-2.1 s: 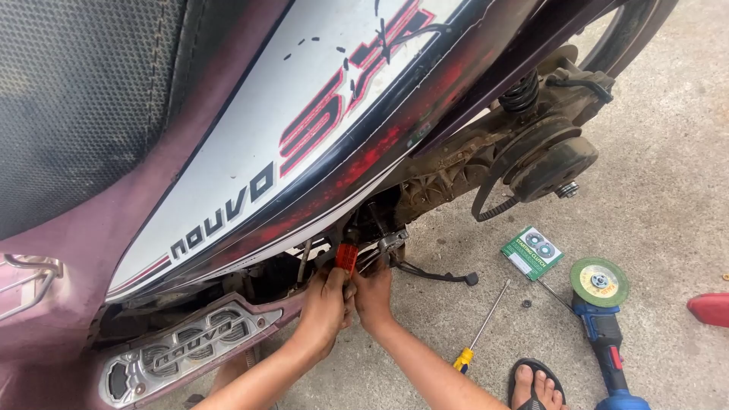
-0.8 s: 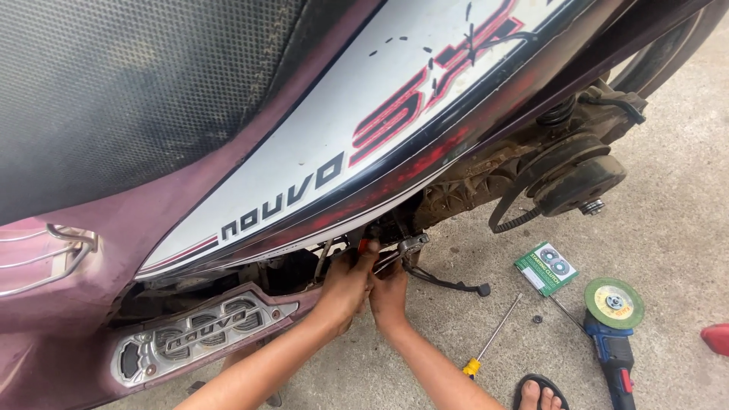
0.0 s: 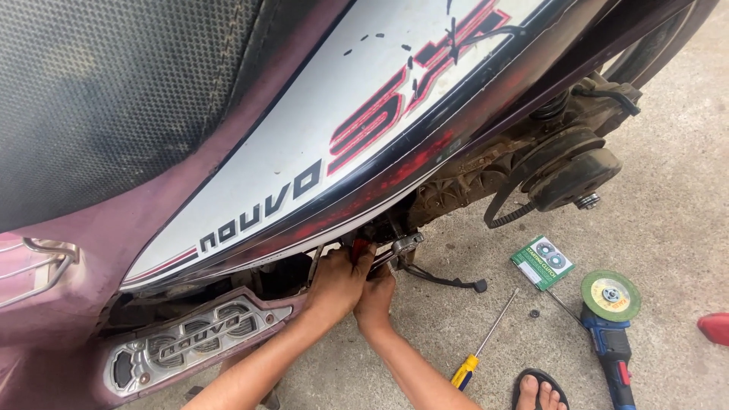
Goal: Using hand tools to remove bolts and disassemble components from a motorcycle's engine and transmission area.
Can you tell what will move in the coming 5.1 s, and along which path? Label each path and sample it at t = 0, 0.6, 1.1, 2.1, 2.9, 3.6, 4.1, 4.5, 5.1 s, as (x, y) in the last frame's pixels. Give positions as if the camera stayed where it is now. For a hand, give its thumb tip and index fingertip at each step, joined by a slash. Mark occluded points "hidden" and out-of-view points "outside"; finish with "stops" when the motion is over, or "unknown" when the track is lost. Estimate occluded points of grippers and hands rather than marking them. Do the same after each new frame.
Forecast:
silver two-handled wrench: (391, 253) (394, 253) (405, 251) (433, 230) (440, 227) (436, 231) (438, 225) (414, 230) (424, 231)
right hand: (354, 262)/(362, 264) (356, 261)/(369, 269) (389, 259)/(411, 265) (457, 221)/(459, 220) (455, 232)/(494, 180) (463, 204)/(462, 219) (458, 199)/(471, 211) (406, 204)/(428, 208) (329, 253)/(358, 248)

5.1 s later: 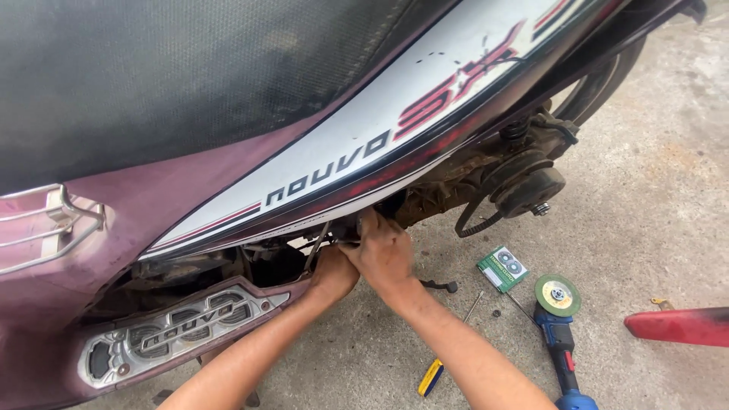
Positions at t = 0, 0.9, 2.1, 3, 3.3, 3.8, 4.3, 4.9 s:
silver two-handled wrench: (416, 225) (424, 230) (380, 252) (375, 252) (379, 253) (389, 253) (414, 239) (425, 224)
right hand: (334, 240)/(363, 235) (456, 205)/(444, 226) (352, 265)/(371, 251) (336, 266)/(350, 260) (343, 262)/(360, 259) (375, 264)/(399, 252) (423, 242)/(440, 231) (446, 226)/(452, 204)

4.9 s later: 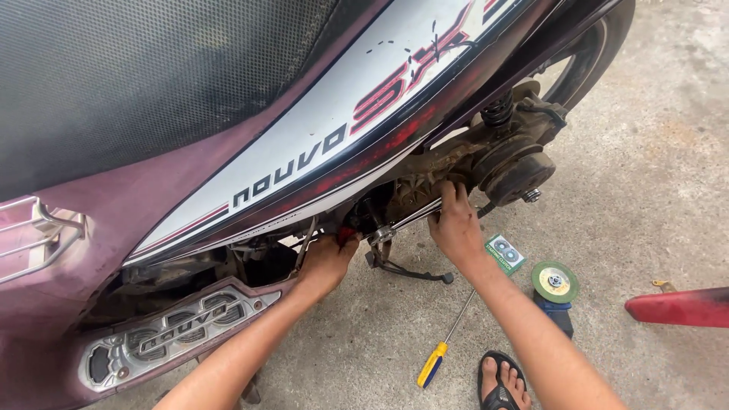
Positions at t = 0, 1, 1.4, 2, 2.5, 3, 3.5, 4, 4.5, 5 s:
silver two-handled wrench: (412, 216) (408, 215) (381, 223) (357, 229) (337, 235) (406, 215) (409, 229) (392, 243) stops
right hand: (434, 218)/(438, 196) (419, 189)/(432, 195) (375, 210)/(392, 204) (321, 244)/(346, 228) (314, 238)/(352, 222) (433, 175)/(433, 184) (441, 211)/(425, 225) (409, 237)/(392, 246) (417, 226)/(383, 246) (386, 251)/(407, 237)

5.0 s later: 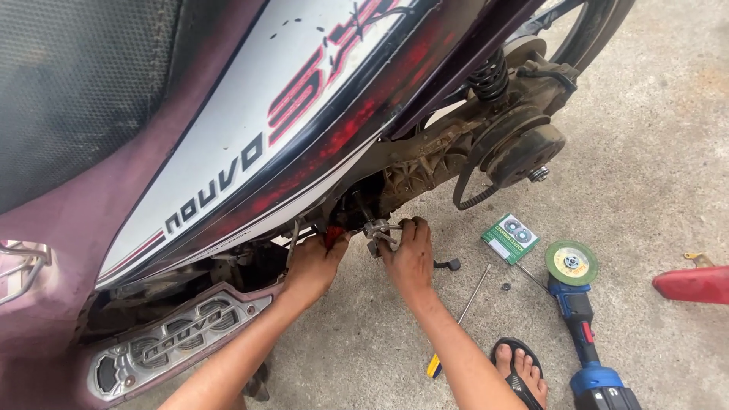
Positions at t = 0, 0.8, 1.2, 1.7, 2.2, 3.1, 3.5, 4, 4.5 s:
silver two-handled wrench: (388, 232) (366, 240) (365, 236) (366, 238) (376, 239) (374, 238) (375, 237) (384, 235) (387, 232)
left hand: (354, 240)/(341, 260) (349, 244)/(339, 263) (351, 240)/(336, 259) (350, 243)/(338, 261) (356, 240)/(345, 261) (341, 231)/(348, 253) (345, 220)/(350, 251) (352, 234)/(349, 259) (351, 233)/(348, 258)
right hand: (380, 242)/(402, 226) (340, 247)/(350, 254) (321, 259)/(336, 261) (328, 252)/(347, 249) (363, 249)/(381, 242) (356, 250)/(378, 246) (355, 250)/(377, 244) (374, 242)/(396, 235) (378, 239)/(404, 234)

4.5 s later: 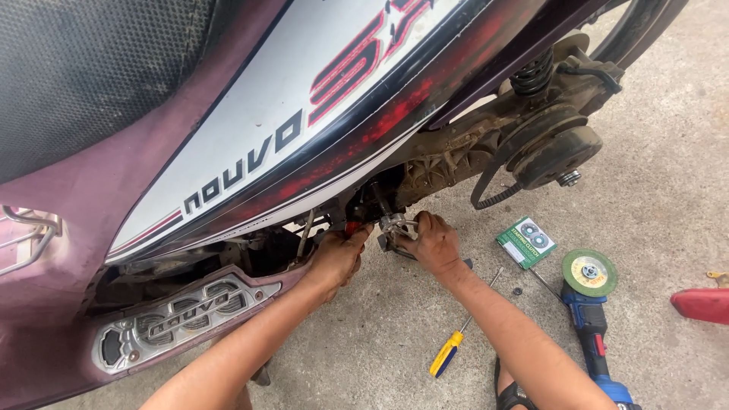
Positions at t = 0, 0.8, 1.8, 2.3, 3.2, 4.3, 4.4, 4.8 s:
orange-handled screwdriver: (353, 227) (353, 227) (355, 227) (356, 226) hidden (360, 234) (361, 238) (358, 249)
silver two-handled wrench: (403, 228) (422, 210) (423, 211) (422, 205) (379, 233) (417, 221) (413, 227) (406, 230)
left hand: (368, 226)/(363, 252) (366, 229)/(363, 255) (364, 228)/(365, 257) (364, 227)/(366, 258) (364, 234)/(370, 259) (352, 226)/(362, 264) (353, 231)/(363, 267) (353, 248)/(358, 282)
right hand: (393, 234)/(421, 231) (445, 200)/(453, 198) (454, 186)/(453, 202) (432, 181)/(443, 190) (310, 239)/(333, 223) (447, 199)/(439, 215) (439, 207)/(426, 225) (427, 228)/(424, 219)

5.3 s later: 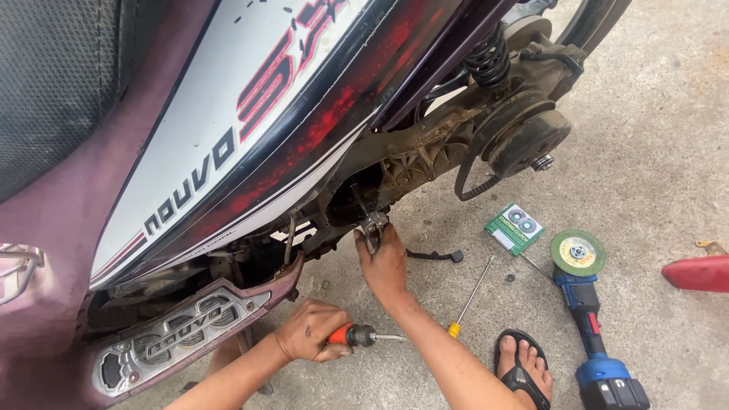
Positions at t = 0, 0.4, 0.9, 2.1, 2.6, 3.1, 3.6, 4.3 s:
orange-handled screwdriver: (355, 335) (372, 368) (377, 382) (345, 346) (347, 331) (361, 327) (367, 329) (367, 332)
silver two-handled wrench: (372, 233) (354, 237) (350, 238) (353, 237) (380, 230) (402, 205) (407, 202) (409, 248)
left hand: (351, 351)/(349, 329) (366, 385)/(360, 351) (369, 401)/(361, 362) (339, 358)/(331, 339) (339, 347)/(332, 325) (356, 341)/(347, 324) (363, 342)/(349, 326) (361, 344)/(350, 337)
right hand: (357, 234)/(375, 230) (321, 248)/(353, 227) (319, 245)/(333, 240) (322, 251)/(341, 241) (368, 239)/(390, 228) (408, 208)/(442, 171) (426, 185)/(428, 187) (414, 211)/(412, 229)

